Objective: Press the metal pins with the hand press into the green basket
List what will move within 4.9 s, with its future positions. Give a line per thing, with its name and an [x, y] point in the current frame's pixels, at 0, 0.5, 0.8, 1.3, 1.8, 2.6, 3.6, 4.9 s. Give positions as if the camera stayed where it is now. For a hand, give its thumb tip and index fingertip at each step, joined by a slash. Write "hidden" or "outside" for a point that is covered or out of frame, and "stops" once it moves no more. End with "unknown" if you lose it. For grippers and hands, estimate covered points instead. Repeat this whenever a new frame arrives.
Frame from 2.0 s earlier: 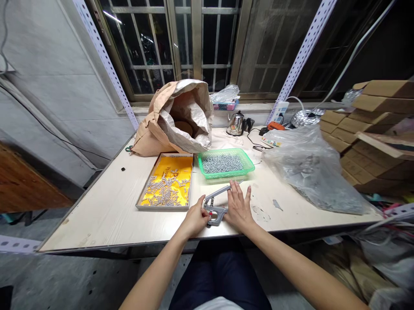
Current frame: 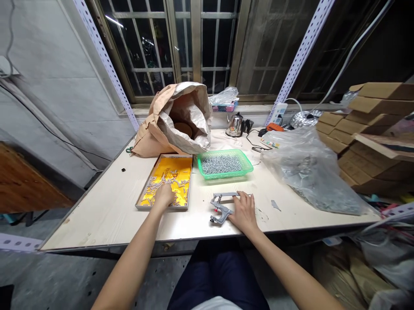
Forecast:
gray metal hand press: [223, 208] [223, 206] [224, 204] [234, 201] [279, 187] [290, 268] [252, 235] [295, 239]
green plastic basket of metal pins: [224, 165] [224, 165] [224, 165] [223, 168] [233, 196] [226, 293] [219, 289] [216, 279]
left hand: [173, 193]/[171, 193] [173, 188]/[170, 185] [193, 176]/[189, 177] [205, 173]/[206, 174] [201, 195]/[202, 195] [173, 306]/[177, 298] [181, 298]/[181, 305] [164, 229]/[163, 224]
right hand: [226, 208]/[233, 197] [229, 208]/[233, 198] [231, 207]/[235, 196] [240, 200]/[245, 191] [270, 191]/[264, 191] [274, 281]/[265, 261] [243, 237]/[247, 224] [264, 237]/[263, 225]

